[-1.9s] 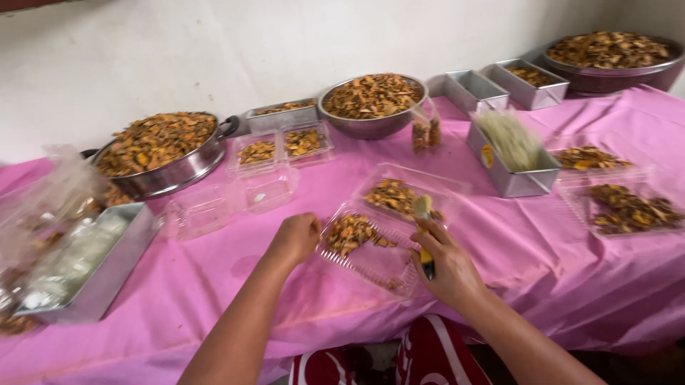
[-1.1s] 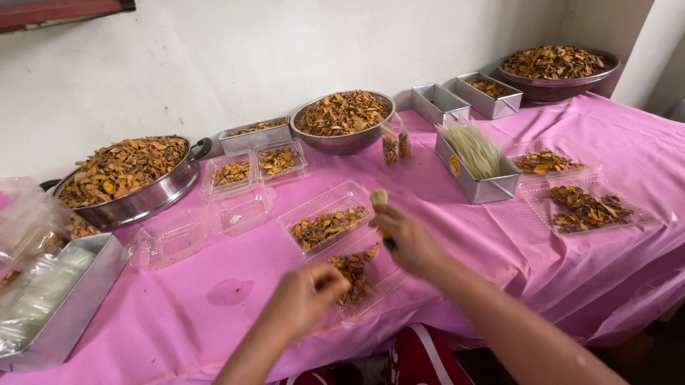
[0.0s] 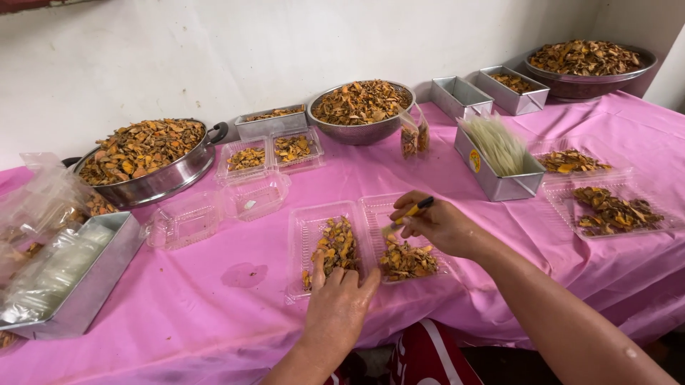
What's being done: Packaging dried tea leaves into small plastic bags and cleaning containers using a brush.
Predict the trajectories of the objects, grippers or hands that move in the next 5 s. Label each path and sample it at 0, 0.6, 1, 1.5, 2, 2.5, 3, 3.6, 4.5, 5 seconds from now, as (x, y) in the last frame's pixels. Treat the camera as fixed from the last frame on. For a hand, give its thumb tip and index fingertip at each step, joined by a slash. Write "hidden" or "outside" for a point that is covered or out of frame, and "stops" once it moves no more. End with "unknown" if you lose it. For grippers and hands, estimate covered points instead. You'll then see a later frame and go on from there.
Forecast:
yellow-handled brush: (410, 214) (416, 184) (390, 195) (321, 242) (311, 246) (311, 246) (311, 246) hidden hidden hidden
small clear plastic bag: hidden hidden hidden hidden hidden hidden (552, 120) (351, 149) (350, 172) (349, 177)
left hand: (347, 302)/(374, 271) (362, 302)/(379, 274) (358, 296)/(378, 275) (359, 286)/(377, 263) (362, 282)/(377, 264) (351, 286)/(362, 262) (352, 274)/(357, 246) (376, 160)/(345, 143) (365, 212)/(337, 143) (356, 203)/(345, 147)
right hand: (406, 217)/(396, 210) (411, 185)/(408, 180) (376, 203)/(369, 194) (330, 245)/(320, 246) (314, 219)/(320, 209) (523, 138)/(518, 147) (553, 134)/(544, 125) (387, 184)/(378, 186) (360, 169)/(363, 165) (355, 173)/(352, 173)

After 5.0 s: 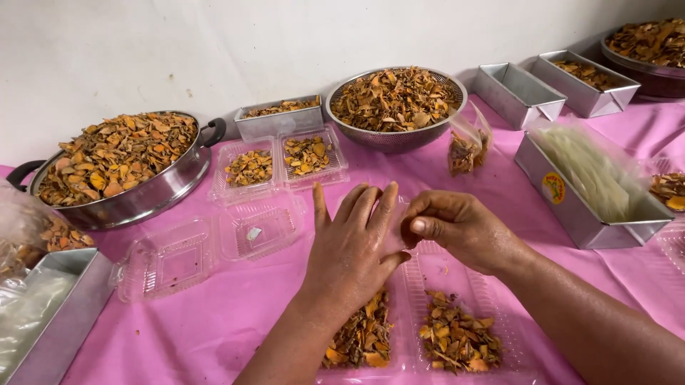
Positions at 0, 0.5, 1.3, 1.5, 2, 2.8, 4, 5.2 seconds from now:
small clear plastic bag: (398, 227) (400, 226) (404, 229) (405, 230) (407, 230) (411, 230) (427, 235) (381, 202)
left hand: (404, 260)/(395, 184) (409, 271)/(393, 179) (413, 276)/(398, 182) (418, 280)/(396, 180) (419, 281)/(398, 181) (420, 284)/(402, 183) (398, 257)/(414, 204) (389, 240)/(354, 167)
right hand: (409, 225)/(403, 222) (413, 228)/(394, 222) (418, 222)/(397, 219) (420, 221)/(400, 216) (421, 221)/(401, 217) (418, 234)/(397, 219) (410, 232)/(402, 223) (503, 217)/(492, 194)

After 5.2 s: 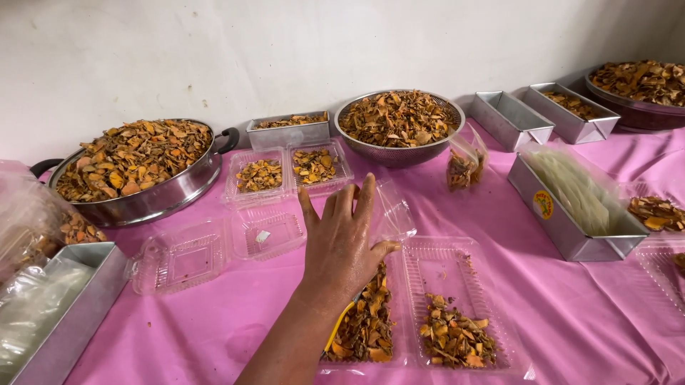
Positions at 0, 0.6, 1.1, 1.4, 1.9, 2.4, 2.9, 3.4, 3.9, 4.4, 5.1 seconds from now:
large clear clamshell container: (407, 304) (407, 304) (407, 304) (407, 304) (407, 304) (400, 305) (387, 287) stops
small clear plastic bag: (392, 212) (369, 192) (355, 189) (354, 189) (351, 198) (338, 186) (392, 211) (402, 234) (402, 241) (406, 245) (412, 246)
portion of dried tea leaves: (457, 335) (457, 335) (457, 335) (457, 335) (457, 335) (457, 335) (457, 335) (423, 301) (448, 237) (428, 232) (425, 238)
left hand: (397, 247)/(368, 179) (386, 224)/(336, 155) (363, 184)/(332, 164) (337, 188)/(348, 171) (328, 185)/(347, 173) (330, 192)/(330, 158) (403, 249)/(372, 170) (389, 272)/(393, 201) (372, 268)/(393, 213) (386, 277)/(396, 217) (377, 272)/(400, 218)
right hand: (502, 227)/(492, 207) (517, 325)/(517, 312) outside (463, 311)/(477, 303) (385, 282)/(407, 272) (355, 375)/(314, 344) (405, 365)/(385, 333) (431, 302)/(417, 284) (447, 250)/(439, 229) (421, 250)/(419, 215) (422, 254)/(422, 221)

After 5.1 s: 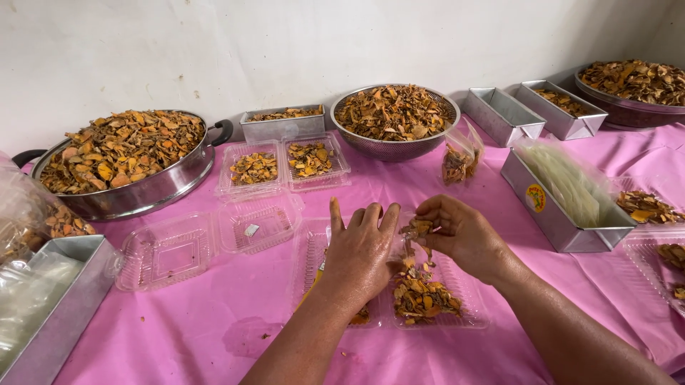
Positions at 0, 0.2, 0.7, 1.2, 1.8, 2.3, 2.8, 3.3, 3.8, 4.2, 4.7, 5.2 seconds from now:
small clear plastic bag: (407, 235) (407, 236) (405, 232) (389, 227) (402, 242) (410, 236) (396, 238) (411, 246) (413, 240) (410, 239) (411, 239) (389, 241)
portion of dried tea leaves: (420, 228) (416, 229) (407, 235) (392, 231) (403, 244) (412, 238) (400, 239) (414, 245) (416, 241) (412, 241) (410, 244) (390, 243)
left hand: (372, 261)/(395, 207) (380, 260)/(399, 208) (405, 263)/(398, 196) (391, 258)/(379, 191) (392, 271)/(393, 210) (398, 267)/(397, 200) (387, 269)/(385, 206) (397, 271)/(403, 211) (407, 265)/(407, 207) (418, 264)/(403, 206) (419, 263)/(402, 205) (390, 260)/(381, 202)
right hand: (416, 244)/(416, 211) (412, 238)/(414, 218) (417, 228)/(414, 218) (409, 299)/(397, 280) (426, 241)/(423, 210) (439, 231)/(436, 216) (428, 280)/(419, 272) (417, 244)/(424, 225) (423, 239)/(422, 230) (439, 258)/(417, 241) (440, 264)/(402, 244) (409, 302)/(398, 280)

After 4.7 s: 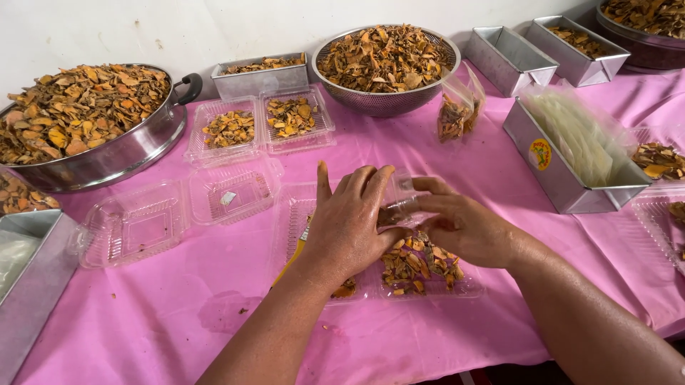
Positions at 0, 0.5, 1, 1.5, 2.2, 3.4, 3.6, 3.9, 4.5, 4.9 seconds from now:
small clear plastic bag: (398, 205) (374, 208) (385, 212) (400, 209) (403, 197) (388, 206) (388, 205) (391, 207) (392, 202) (406, 208)
portion of dried tea leaves: (394, 214) (372, 213) (383, 222) (398, 214) (397, 210) hidden hidden hidden hidden hidden
left hand: (407, 231)/(389, 167) (376, 228)/(366, 164) (365, 234)/(377, 181) (396, 236)/(389, 175) (417, 228)/(393, 165) (382, 230)/(375, 171) (385, 229)/(373, 167) (386, 230)/(377, 169) (389, 232)/(379, 169) (402, 239)/(396, 178)
right hand: (430, 232)/(389, 211) (397, 272)/(385, 249) (416, 217)/(408, 197) (420, 210)/(411, 188) (410, 231)/(393, 212) (405, 255)/(399, 238) (437, 277)/(416, 239) (430, 268)/(414, 255) (434, 229)/(420, 217) (413, 210)/(421, 172)

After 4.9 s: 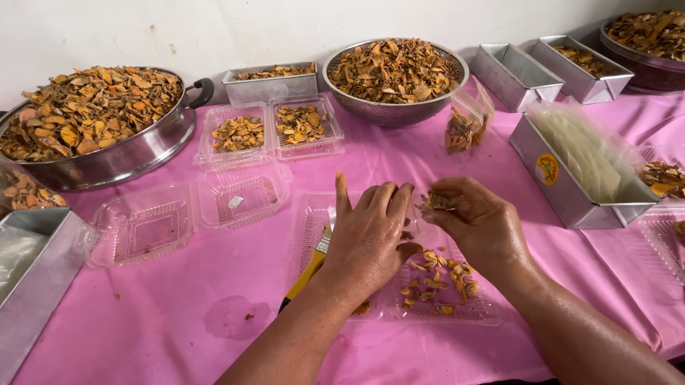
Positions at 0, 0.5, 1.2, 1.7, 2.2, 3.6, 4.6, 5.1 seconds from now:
small clear plastic bag: (414, 217) (418, 213) (373, 170) (384, 178) (407, 203) (400, 190) (406, 194) (408, 193)
portion of dried tea leaves: hidden (415, 221) (374, 188) (381, 192) (397, 212) (398, 199) (398, 203) (403, 203)
left hand: (409, 249)/(406, 188) (423, 246)/(408, 180) (397, 187)/(357, 130) (407, 197)/(358, 136) (418, 239)/(397, 167) (428, 216)/(377, 147) (431, 224)/(390, 155) (435, 226)/(392, 157)
right hand: (421, 219)/(430, 182) (432, 208)/(434, 196) (427, 271)/(415, 229) (414, 281)/(409, 286) (417, 277)/(415, 289) (444, 214)/(425, 208) (461, 288)/(431, 291) (467, 192)/(464, 179)

